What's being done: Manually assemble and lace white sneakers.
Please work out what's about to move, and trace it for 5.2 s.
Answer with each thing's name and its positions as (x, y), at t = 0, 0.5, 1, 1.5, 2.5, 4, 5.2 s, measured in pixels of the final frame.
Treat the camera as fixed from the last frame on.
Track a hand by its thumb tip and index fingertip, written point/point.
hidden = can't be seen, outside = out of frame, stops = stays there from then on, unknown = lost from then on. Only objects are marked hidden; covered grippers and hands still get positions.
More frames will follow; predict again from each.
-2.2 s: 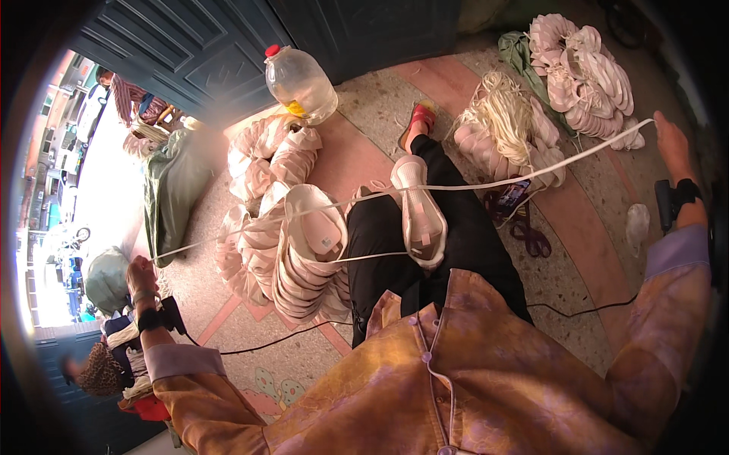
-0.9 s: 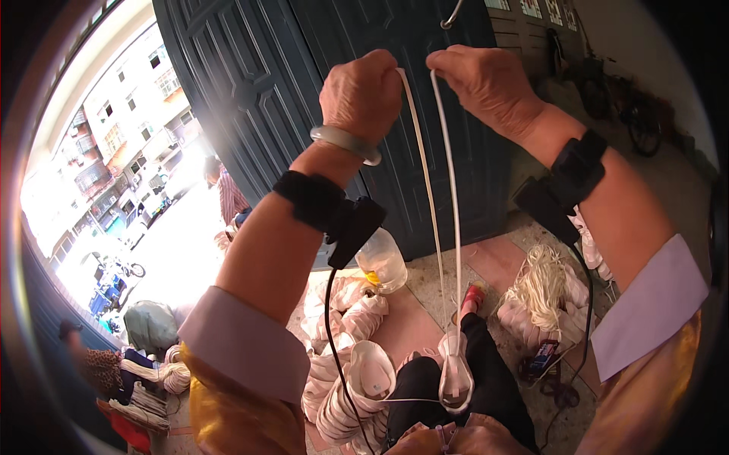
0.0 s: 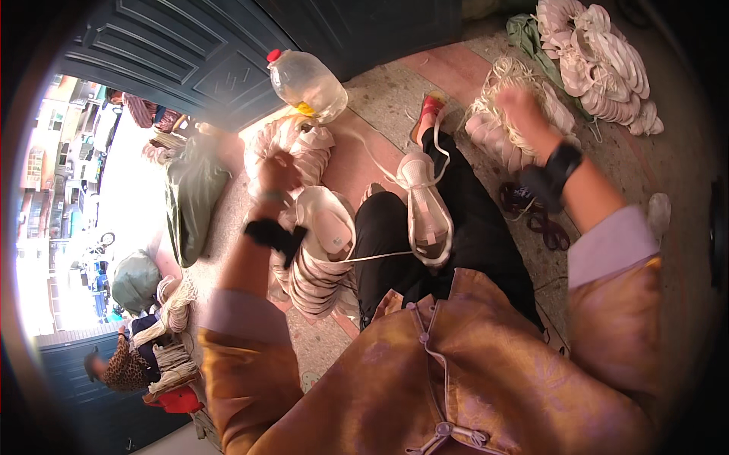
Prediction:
white shoelace: (412, 185) (423, 186) (420, 189) (408, 194) (411, 185) (412, 185) (453, 159)
left hand: (261, 163)/(271, 167) (395, 195)/(396, 199) (404, 201)/(404, 204) (400, 203)/(401, 208) (406, 197)/(408, 201) (409, 191)/(401, 185) (411, 205)/(400, 201)
right hand: (481, 91)/(483, 90) (440, 178)/(439, 180) (435, 184)/(436, 185) (424, 190)/(422, 189) (426, 200)/(419, 190) (426, 203)/(419, 187) (414, 200)/(412, 185)

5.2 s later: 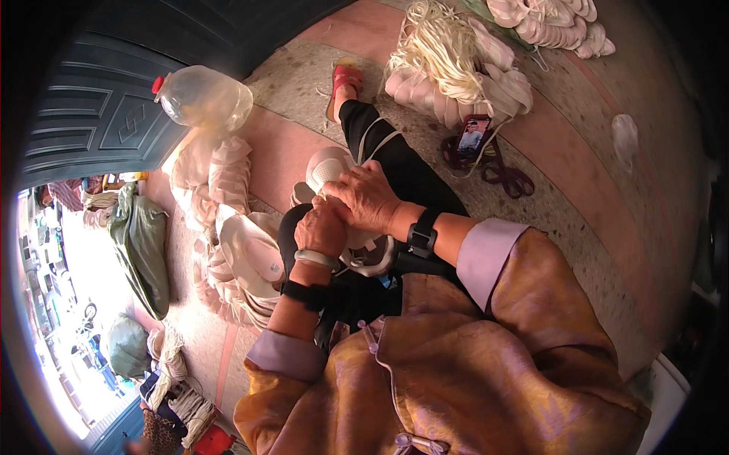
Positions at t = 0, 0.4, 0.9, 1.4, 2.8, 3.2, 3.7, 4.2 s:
white shoelace: (370, 142) (372, 140) (332, 192) (327, 193) (350, 200) (363, 222) (359, 205) (360, 200)
left hand: (336, 211)/(324, 209) (335, 212)/(327, 208) (331, 214)/(327, 202) (335, 206)/(330, 204) (319, 199)/(320, 192) (331, 199)/(332, 190) (336, 193)/(314, 177) (358, 194)/(310, 162)
right hand: (337, 206)/(330, 189) (330, 201)/(328, 187) (337, 196)/(331, 182) (335, 197)/(337, 195) (385, 208)/(387, 202) (422, 276)/(429, 272) (366, 201)/(371, 168) (366, 199)/(367, 178)

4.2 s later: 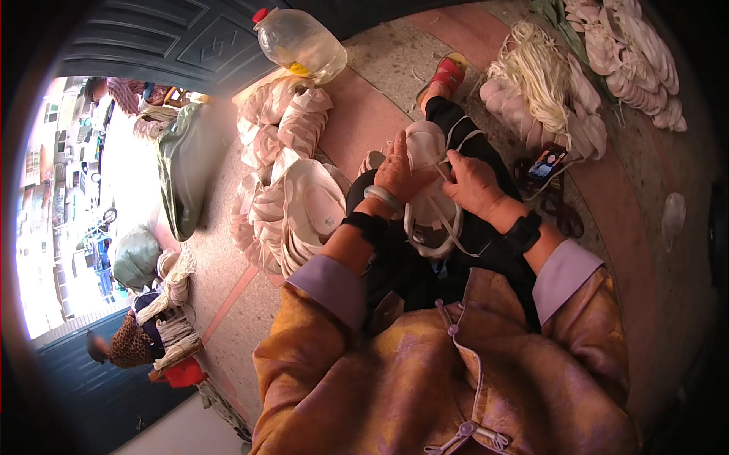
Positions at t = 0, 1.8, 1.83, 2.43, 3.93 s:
white shoelace: (439, 182) (451, 151) (450, 151) (420, 175) (394, 189)
left hand: (439, 175)/(402, 131) (430, 174)/(422, 174) (430, 173)/(421, 173) (385, 210)/(371, 219) (162, 324)/(165, 304)
right hand: (445, 182)/(451, 164) (437, 182)/(433, 175) (437, 181)/(432, 175) (442, 181)/(443, 152) (443, 146)/(447, 162)

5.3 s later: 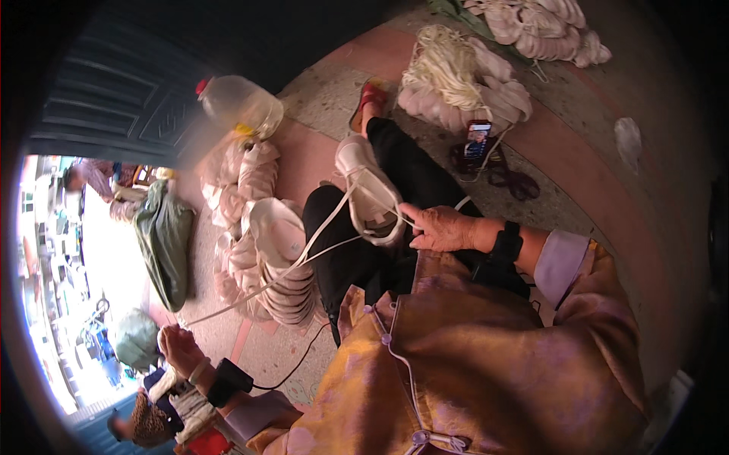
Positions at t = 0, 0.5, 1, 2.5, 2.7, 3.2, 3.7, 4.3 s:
white shoelace: (350, 191) (386, 179) (409, 190) (345, 188) (374, 193) (326, 134) (428, 166) (373, 195)
left hand: (166, 330)/(166, 327) (217, 214)/(214, 203) (294, 199)/(291, 184) (373, 209)/(362, 168) (388, 229)/(396, 216) (402, 180)/(393, 122) (404, 228)/(407, 233) (435, 237)/(430, 245)
right hand: (415, 246)/(400, 207) (630, 112)/(596, 100) unknown

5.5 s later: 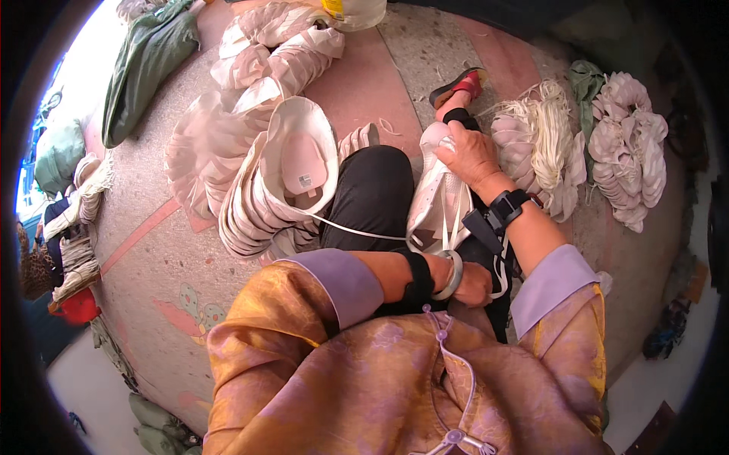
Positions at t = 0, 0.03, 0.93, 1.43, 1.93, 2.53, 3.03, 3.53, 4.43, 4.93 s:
white shoelace: (451, 216) (451, 215) (443, 203) (465, 207) (466, 211) (468, 213) (471, 211) (468, 218) (441, 181) (444, 181)
left hand: (476, 304)/(470, 306) (477, 304)/(471, 306) (471, 286)/(460, 286) (518, 312)/(513, 301) (517, 315)/(517, 310) (507, 322)/(505, 316) (531, 317)/(526, 304) (475, 304)/(487, 293) (383, 179)/(394, 151) (400, 185)/(418, 168)
right hand: (437, 147)/(454, 134) (437, 145)/(455, 134) (450, 208)/(468, 201) (467, 221)/(459, 218) (453, 234)/(434, 208) (461, 235)/(435, 212) (449, 227)/(450, 200) (463, 250)/(464, 245) (475, 207)/(477, 199) (487, 220)/(487, 221)

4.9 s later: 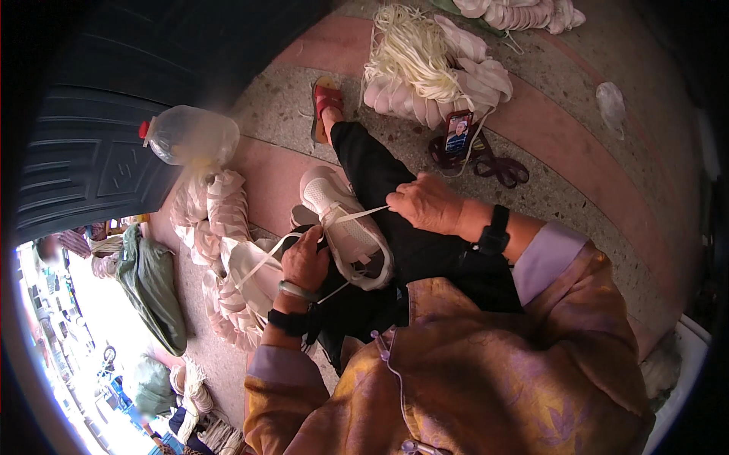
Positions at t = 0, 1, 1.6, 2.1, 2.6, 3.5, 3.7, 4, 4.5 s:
white shoelace: (339, 218) (335, 226) (334, 215) (341, 219) (341, 205) (328, 206) (331, 210) stops
left hand: (323, 248)/(321, 227) (181, 337)/(182, 338) (133, 370)/(138, 374) (294, 287)/(297, 290) (354, 241)/(350, 236) (314, 246)/(318, 247) (313, 246)/(316, 245) (317, 242)/(319, 239) (325, 241)/(327, 244)
right hand: (399, 207)/(401, 207) (581, 59)/(577, 52) (298, 37)/(321, 20) (402, 190)/(405, 194) (359, 186)/(361, 188) (356, 199)/(364, 199) (355, 195)/(360, 194) (356, 195)/(363, 194) (354, 199)/(355, 196)

